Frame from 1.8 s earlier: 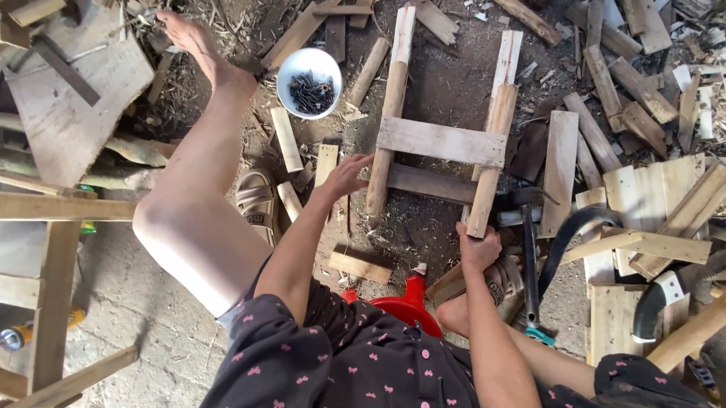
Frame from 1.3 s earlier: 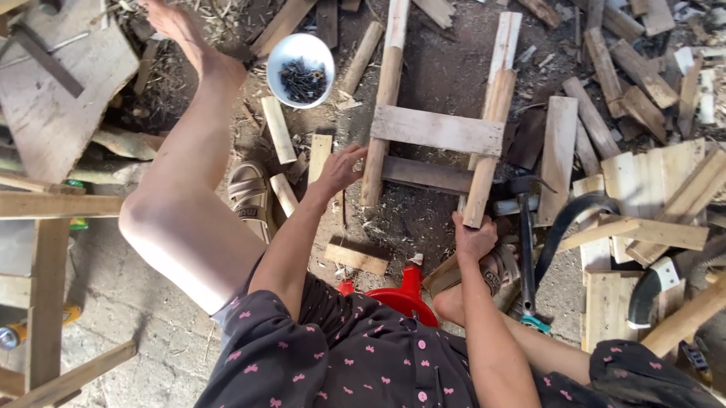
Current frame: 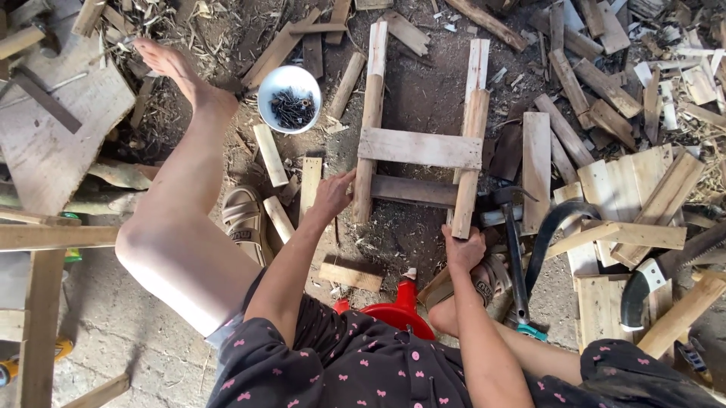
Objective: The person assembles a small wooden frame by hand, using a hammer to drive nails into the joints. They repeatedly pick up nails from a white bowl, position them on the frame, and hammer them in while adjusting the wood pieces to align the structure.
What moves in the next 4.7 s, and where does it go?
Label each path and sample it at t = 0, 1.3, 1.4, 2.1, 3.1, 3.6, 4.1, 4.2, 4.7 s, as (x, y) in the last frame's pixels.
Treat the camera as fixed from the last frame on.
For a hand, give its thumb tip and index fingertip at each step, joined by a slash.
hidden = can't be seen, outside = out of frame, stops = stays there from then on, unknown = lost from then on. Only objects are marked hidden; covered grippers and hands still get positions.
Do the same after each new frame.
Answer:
assembled wooden frame with two crosspieces: (420, 154) (415, 150) (415, 150) (412, 155) (419, 151) (419, 148) (404, 156) (403, 158) (398, 160)
left hand: (353, 192)/(358, 169) (356, 193)/(353, 166) (355, 192)/(352, 165) (355, 193)/(355, 168) (367, 112)/(358, 107) (367, 110)/(354, 97) (345, 194)/(339, 176) (345, 196)/(338, 178) (350, 196)/(342, 186)
right hand: (446, 228)/(466, 232) (449, 208)/(480, 203) (445, 208)/(479, 201) (446, 218)/(470, 196) (444, 215)/(467, 195) (441, 214)/(467, 193) (438, 220)/(462, 200) (437, 223)/(461, 201) (433, 224)/(458, 201)

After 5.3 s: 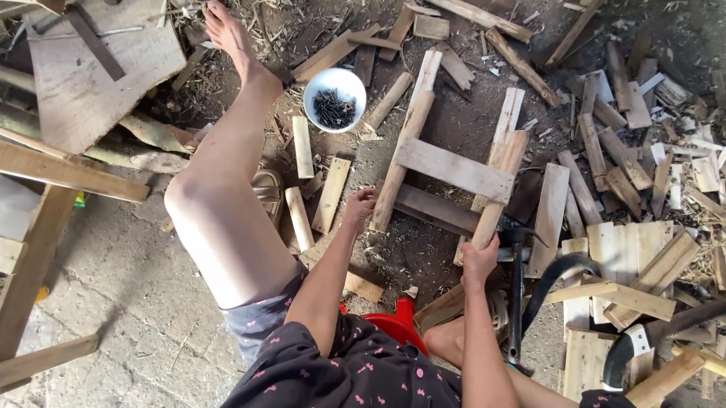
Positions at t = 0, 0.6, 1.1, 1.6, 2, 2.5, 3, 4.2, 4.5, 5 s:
assembled wooden frame with two crosspieces: (453, 176) (659, 217) (668, 278) (660, 277) stops
long pale wooden rail: (428, 74) (428, 74) (428, 74) (428, 74) (428, 74) (410, 134) (413, 131) (409, 140) stops
long pale wooden rail: (505, 122) (505, 122) (505, 122) (505, 122) (496, 173) (493, 172) (496, 171) (490, 176) stops
left hand: (382, 202)/(378, 191) (381, 201)/(381, 190) (382, 203)/(382, 192) (388, 203)/(385, 190) (396, 206)/(384, 188) (393, 220)/(381, 191) (393, 219)/(383, 190) (261, 15)/(216, 6) (273, 4)/(222, 6) (277, 33)/(220, 10)
right hand: (466, 246)/(494, 231) (607, 273)/(641, 282) (591, 344)/(615, 330) (525, 242)/(527, 233) (470, 247)/(493, 243) (467, 246)/(490, 228) (470, 245)/(493, 227) (474, 256)/(498, 243) (476, 260)/(498, 247) (480, 262)/(498, 251)

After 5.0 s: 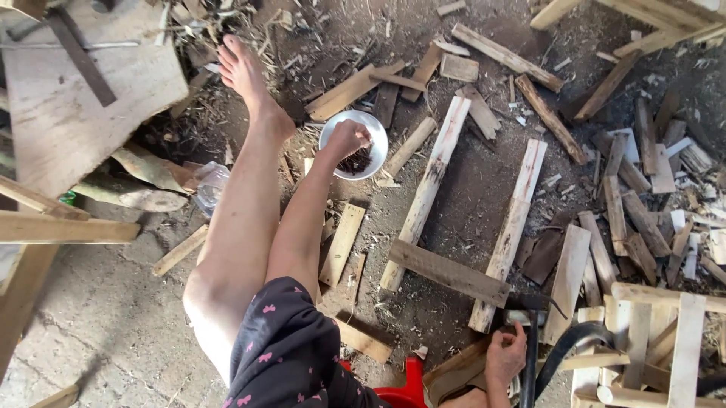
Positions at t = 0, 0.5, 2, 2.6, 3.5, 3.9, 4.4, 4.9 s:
black claw hammer: (548, 360) (548, 360) (548, 360) (549, 355) (460, 316) (448, 306) stops
dark brown wooden slat: (448, 273) (448, 273) (467, 288) (464, 288) stops
left hand: (300, 87)/(235, 54) (336, 115)/(328, 111) (418, 261)/(417, 258) (414, 261)/(414, 258) stops
right hand: (500, 334)/(518, 324) (502, 329)/(517, 320) (583, 382)/(589, 379) (530, 351)/(539, 354) (443, 312)/(452, 318) (441, 299)/(443, 310) (440, 297)/(444, 307) (443, 298)/(442, 304)

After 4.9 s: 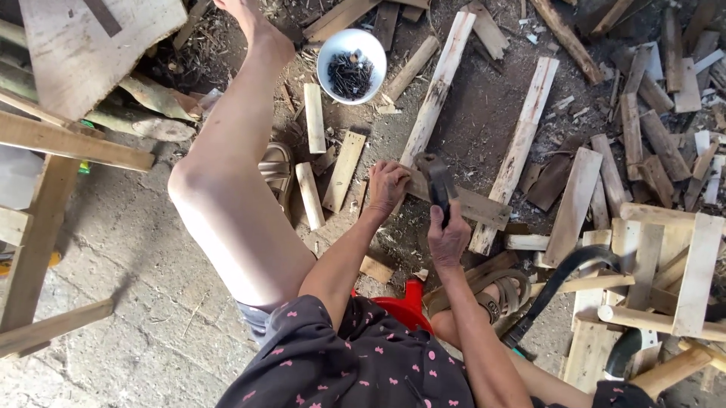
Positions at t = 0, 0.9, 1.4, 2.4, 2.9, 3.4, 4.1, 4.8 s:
black claw hammer: (439, 193) (444, 191) (445, 197) (441, 228) (442, 228) (444, 226) (434, 210) (430, 206)
left hand: (412, 180)/(411, 178) (398, 180)/(394, 177) (395, 179)/(391, 178) (394, 177)/(390, 152) (407, 175)/(404, 175) (409, 176)/(404, 177) (392, 179)/(391, 173) (397, 180)/(388, 168)
right hand: (436, 200)/(437, 209) (435, 200)/(437, 209) (449, 204)/(442, 218) (427, 227)/(431, 242) (427, 229)/(429, 245) (429, 228)/(429, 234) (420, 220)/(430, 223) (427, 209)/(428, 221)

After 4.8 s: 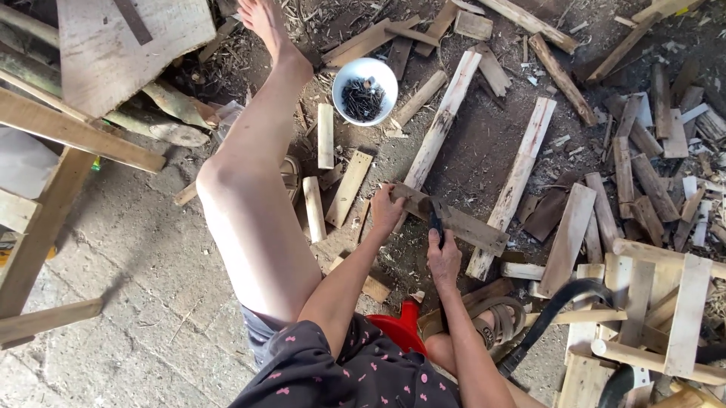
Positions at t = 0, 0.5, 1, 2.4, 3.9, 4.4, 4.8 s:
left hand: (404, 200)/(395, 187) (401, 186)/(400, 183) (404, 192)/(405, 195) (405, 190)/(400, 195) (419, 197)/(404, 187) (401, 193)/(397, 196) (399, 201)/(395, 203)

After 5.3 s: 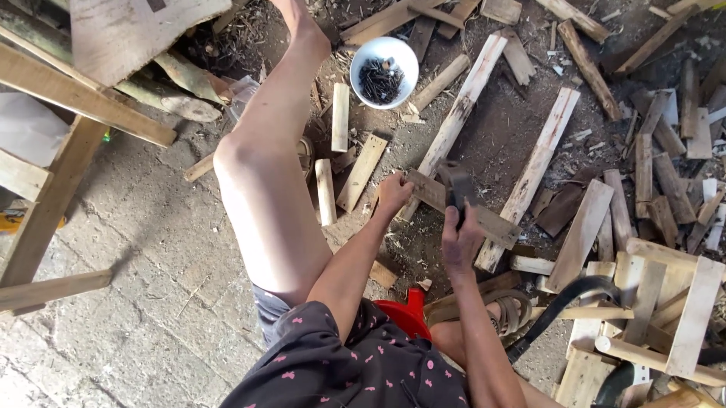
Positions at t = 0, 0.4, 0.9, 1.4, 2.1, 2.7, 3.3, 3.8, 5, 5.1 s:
black claw hammer: (456, 196) (446, 207) (461, 201) (456, 202) (435, 201) (457, 205) (445, 222) (441, 199) (551, 276) (549, 280)
left hand: (410, 186)/(406, 188) (410, 185)/(406, 187) (409, 186)/(405, 187) (409, 186)/(405, 187) (408, 185)/(406, 186) (420, 186)/(406, 181) (411, 180)/(409, 182) (410, 181)/(408, 182) (435, 205)/(416, 168) (432, 213)/(416, 168)
right hand: (448, 203)/(449, 210) (450, 208)/(446, 222) (457, 205)/(446, 222) (452, 200)/(445, 208) (436, 206)/(436, 221) (457, 208)/(447, 220) (448, 220)/(437, 233) (441, 208)/(438, 220) (556, 255)/(561, 259) (556, 258)/(560, 263)

